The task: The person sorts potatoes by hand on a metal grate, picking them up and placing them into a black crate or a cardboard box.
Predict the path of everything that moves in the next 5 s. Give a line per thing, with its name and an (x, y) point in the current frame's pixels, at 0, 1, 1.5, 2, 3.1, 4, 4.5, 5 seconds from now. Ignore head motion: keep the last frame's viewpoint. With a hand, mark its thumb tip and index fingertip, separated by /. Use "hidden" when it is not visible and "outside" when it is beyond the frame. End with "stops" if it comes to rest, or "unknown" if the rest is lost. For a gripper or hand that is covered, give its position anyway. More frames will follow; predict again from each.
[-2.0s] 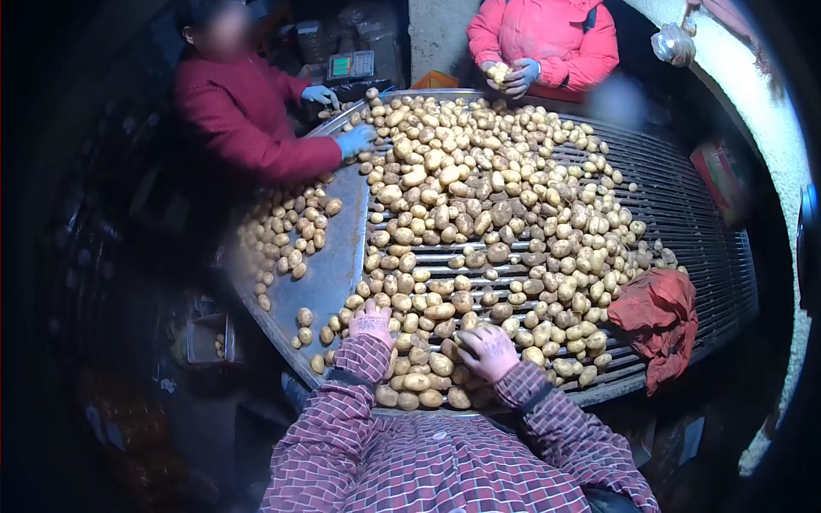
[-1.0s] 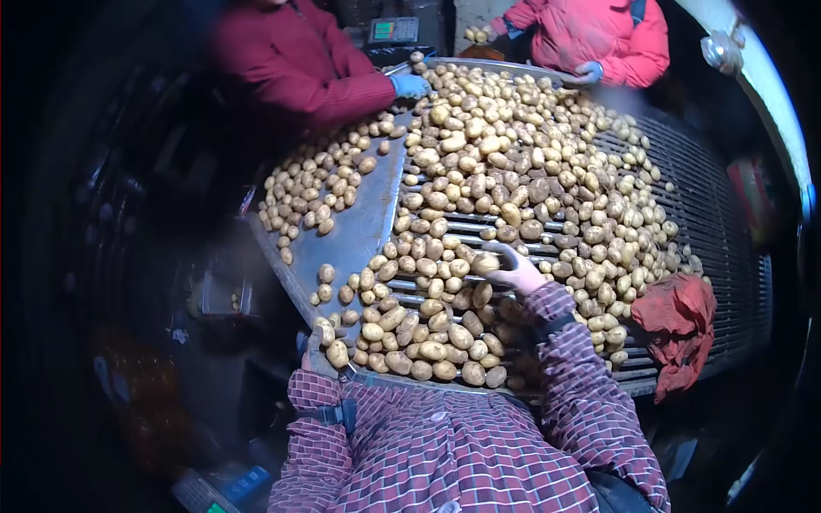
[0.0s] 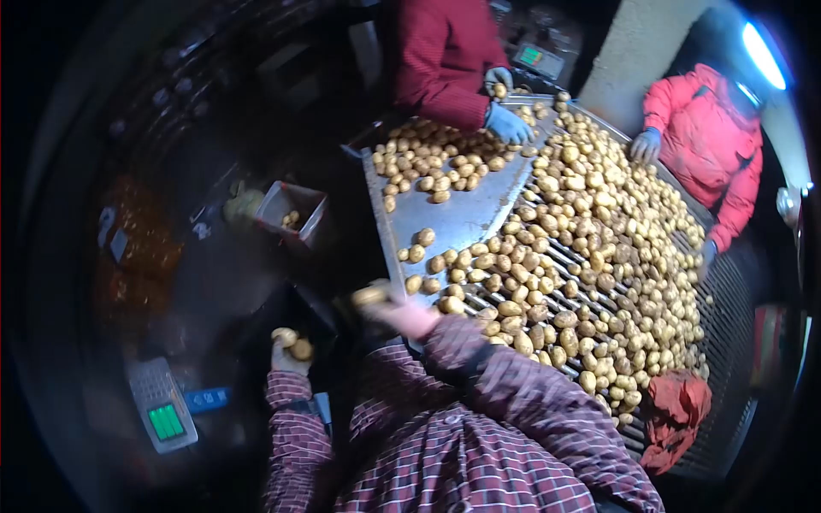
small tan potato: hidden hidden hidden (372, 268) (334, 204) hidden hidden hidden
handful of yellow potatoes: hidden hidden hidden hidden hidden hidden (608, 337) (578, 320)
left hand: (273, 338)/(285, 332) (487, 334)/(500, 301) (472, 309)/(475, 282) (357, 252)/(367, 250) (330, 220)/(342, 220) (525, 314)/(543, 300) (534, 315)/(555, 304) (485, 290)/(487, 284)
right hand: (363, 311)/(366, 291) (517, 362)/(522, 332) (525, 311)/(520, 302) (512, 361)/(514, 339) (540, 362)/(546, 347) (581, 327)/(588, 317) (614, 315)/(605, 317) (570, 328)/(576, 316)

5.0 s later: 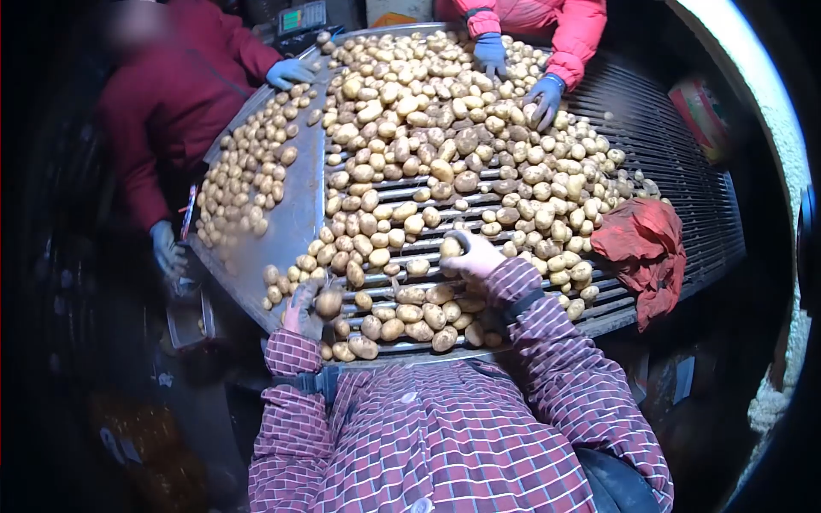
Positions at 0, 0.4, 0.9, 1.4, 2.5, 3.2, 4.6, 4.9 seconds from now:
pair of brown potatoes: (328, 303) (293, 350) (262, 395) hidden hidden hidden hidden hidden
handful of yellow potatoes: (450, 249) (418, 270) (369, 301) hidden hidden hidden hidden hidden
pale yellow potato: hidden hidden hidden hidden (486, 308) (435, 299) hidden hidden
left hand: (331, 296)/(330, 288) (393, 339)/(392, 318) (240, 387)/(247, 376) (245, 432)/(247, 433) (369, 232)/(371, 217) (408, 305)/(410, 287) (429, 341)/(431, 310) (425, 348)/(430, 321)
right hand: (445, 266)/(448, 245) (420, 349)/(423, 318) (358, 283)/(348, 297) (343, 332)/(342, 317) (481, 302)/(474, 297) (434, 312)/(429, 287) (500, 323)/(514, 291) (463, 350)/(472, 314)

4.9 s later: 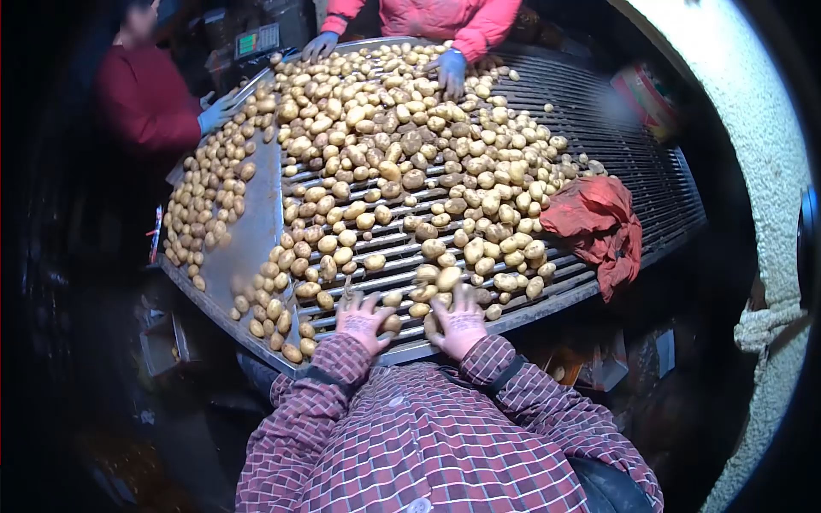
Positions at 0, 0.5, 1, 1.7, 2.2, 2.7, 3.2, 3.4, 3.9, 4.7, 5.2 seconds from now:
handful of tan potatoes: hidden hidden hidden (256, 340) (247, 442) hidden hidden hidden hidden hidden hidden
handful of tan potatoes: hidden hidden hidden hidden hidden hidden (255, 365) (243, 403) (252, 457) hidden hidden
tan potato: hidden hidden hidden hidden hidden (386, 319) (365, 323) (334, 329) (260, 340) hidden hidden
left hand: (390, 338)/(391, 311) (324, 341)/(314, 319) (331, 316)/(325, 294) (240, 338)/(245, 327) (221, 445)/(222, 440) (328, 340)/(312, 316) (259, 372)/(249, 357) (238, 407)/(233, 395) (240, 464)/(243, 454) (281, 274)/(265, 262) (327, 261)/(311, 233)
right hand: (428, 336)/(431, 300) (409, 251)/(414, 236) (402, 263)/(401, 249) (410, 231)/(398, 232) (269, 345)/(261, 328) (430, 332)/(424, 303) (381, 327)/(366, 308) (346, 335)/(330, 316) (267, 360)/(255, 336) (360, 316)/(343, 295) (326, 188)/(317, 159)

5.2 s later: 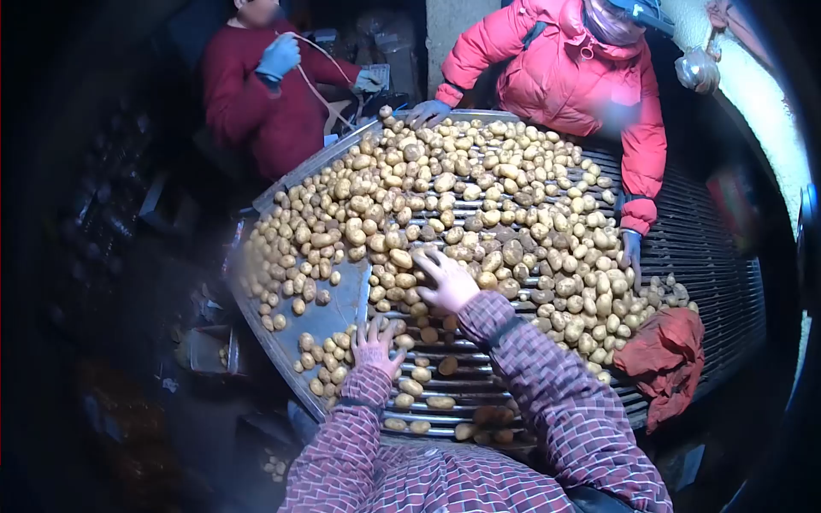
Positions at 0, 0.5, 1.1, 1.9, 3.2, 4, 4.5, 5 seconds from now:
brownish potato: hidden hidden hidden (376, 335) (240, 332) hidden hidden hidden
pale oval potato: hidden hidden hidden (463, 385) (452, 380) (450, 365) (447, 359) (443, 353)
left hand: (404, 352)/(395, 322) (400, 357)/(390, 329) (402, 383)/(399, 357) (385, 335)/(384, 325) (227, 326)/(236, 327) (385, 365)/(383, 344) (395, 300)/(390, 280) (413, 281)/(421, 253)
right hand: (421, 291)/(417, 258) (391, 282)/(385, 266) (433, 387)/(432, 363) (449, 390)/(461, 372) (439, 388)/(450, 369) (437, 368)/(445, 351) (408, 348)/(409, 331) (432, 365)/(432, 341)

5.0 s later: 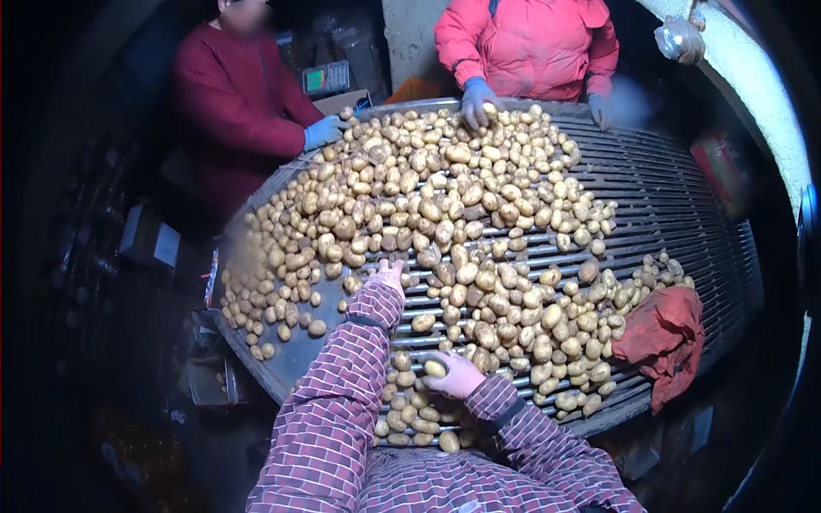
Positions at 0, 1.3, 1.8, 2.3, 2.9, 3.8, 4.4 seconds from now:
pale oval potato: (435, 368) (467, 374) (248, 489) hidden hidden hidden hidden
pair of tan potatoes: hidden (300, 367) (272, 487) hidden hidden hidden hidden
left hand: (395, 294)/(399, 263) (295, 367)/(290, 355) (253, 489)/(258, 482) (245, 436)/(255, 422) (410, 418)/(406, 390) (405, 426)/(399, 398) (398, 416)/(397, 401)
right hand: (425, 382)/(422, 356) (457, 356)/(450, 334) (277, 480)/(255, 468) (580, 341)/(564, 331) (513, 410)/(525, 394) (424, 417)/(413, 391) (445, 377)/(438, 367)

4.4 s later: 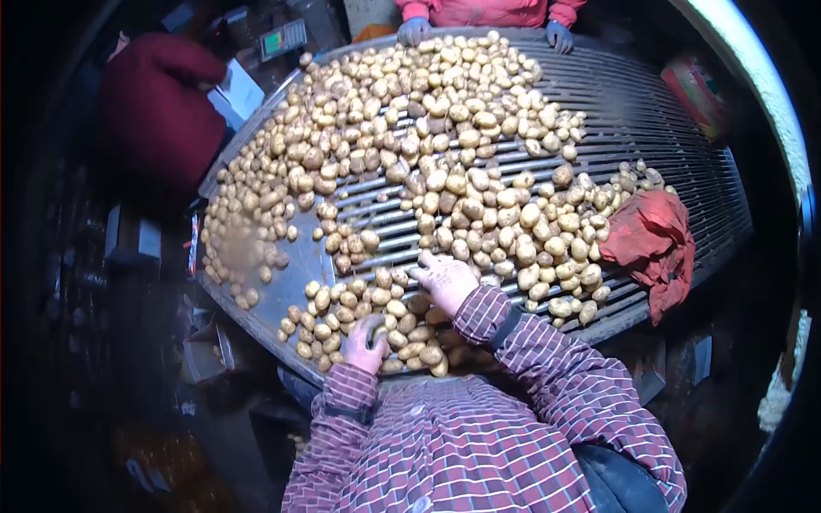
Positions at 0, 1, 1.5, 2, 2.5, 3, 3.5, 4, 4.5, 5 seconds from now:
round yellow potato: (378, 336) (323, 407) (303, 433) hidden hidden hidden hidden hidden hidden hidden
pair of oval potatoes: hidden (476, 330) (437, 323) hidden hidden hidden hidden hidden hidden hidden
left hand: (385, 336)/(382, 320) (310, 387)/(317, 379) (282, 437)/(286, 430) (294, 439)/(281, 438) (388, 374)/(376, 334) (314, 287)/(294, 260) (330, 357)/(312, 332) (309, 377)/(298, 365) (337, 311)/(325, 283) (310, 353)/(335, 345)
right hand: (427, 283)/(418, 274) (468, 341)/(474, 320) (417, 290)/(399, 297) (363, 383)/(354, 352) (418, 378)/(402, 321) (356, 281)/(335, 244) (394, 321)/(371, 297) (355, 341)/(345, 322) (454, 320)/(456, 318) (328, 318)/(316, 300)

